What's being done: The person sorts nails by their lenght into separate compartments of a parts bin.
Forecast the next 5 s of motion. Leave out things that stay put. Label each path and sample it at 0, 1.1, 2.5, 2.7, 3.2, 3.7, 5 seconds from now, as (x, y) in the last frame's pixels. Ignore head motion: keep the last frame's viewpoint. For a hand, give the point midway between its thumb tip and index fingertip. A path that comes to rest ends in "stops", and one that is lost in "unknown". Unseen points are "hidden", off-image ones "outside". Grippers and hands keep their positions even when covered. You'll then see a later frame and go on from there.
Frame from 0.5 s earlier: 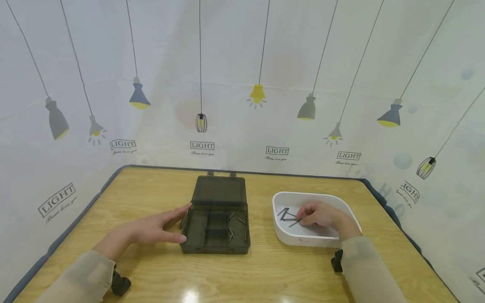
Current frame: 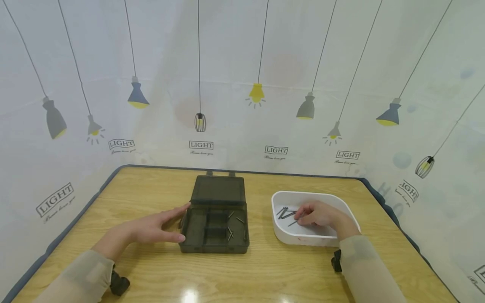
long dark nail: (294, 223) (291, 213) (240, 205) (227, 204) (207, 212) (198, 216) (184, 226)
right hand: (295, 218) (293, 211) (241, 207) (229, 207) (210, 210) (201, 213) (277, 198)

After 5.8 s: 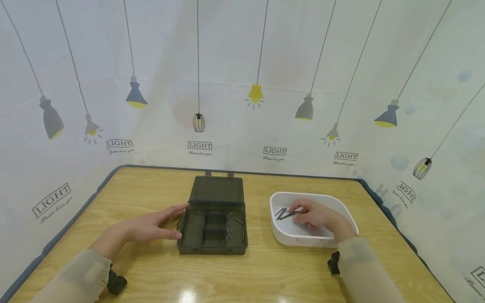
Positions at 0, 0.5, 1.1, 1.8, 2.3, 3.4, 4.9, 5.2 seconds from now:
long dark nail: (287, 215) (288, 215) (287, 218) (288, 220) (291, 215) (281, 197) (215, 210) (206, 214)
right hand: (290, 214) (289, 215) (290, 216) (291, 217) (293, 215) (278, 199) (218, 205) (209, 208)

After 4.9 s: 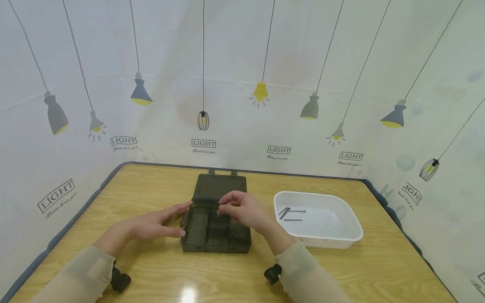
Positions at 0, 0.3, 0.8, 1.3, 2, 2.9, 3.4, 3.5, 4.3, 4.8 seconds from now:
long dark nail: (219, 209) (210, 212) (203, 217) (196, 231) stops
right hand: (222, 204) (213, 206) (206, 211) (207, 211) (257, 202) (292, 212) (292, 217) stops

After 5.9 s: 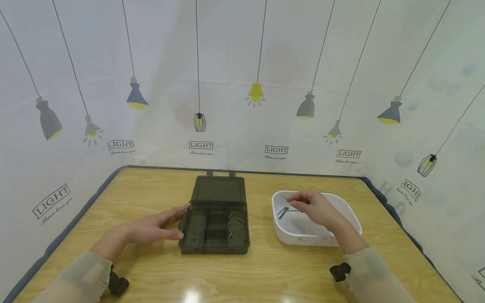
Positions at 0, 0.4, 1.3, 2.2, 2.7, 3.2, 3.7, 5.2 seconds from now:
long dark nail: (288, 200) (281, 194) (244, 204) (214, 207) (205, 214) (200, 221) (198, 235) (198, 235)
right hand: (287, 199) (280, 194) (244, 199) (216, 206) (207, 210) (203, 214) (213, 210) (301, 208)

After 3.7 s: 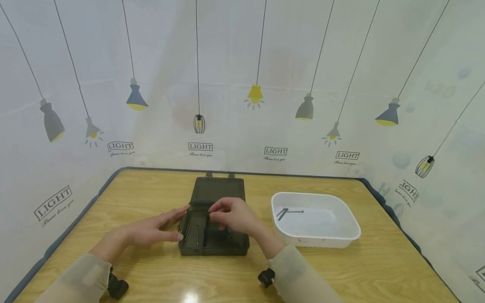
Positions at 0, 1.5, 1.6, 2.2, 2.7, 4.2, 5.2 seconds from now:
long dark nail: (296, 212) (296, 212) (296, 212) (295, 216) (295, 220) (298, 219) (291, 198)
right hand: (212, 211) (300, 209) (300, 210) (298, 214) (298, 217) (301, 216) (289, 200)

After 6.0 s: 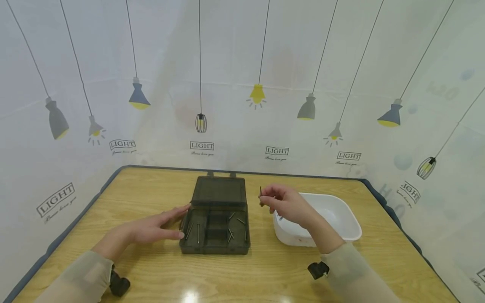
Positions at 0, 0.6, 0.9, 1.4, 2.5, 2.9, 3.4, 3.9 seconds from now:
long dark nail: (261, 194) (229, 202) (220, 206) (208, 212) (193, 231) stops
right hand: (260, 197) (230, 201) (223, 203) (211, 206) (207, 211) (225, 203) (267, 192) (285, 203)

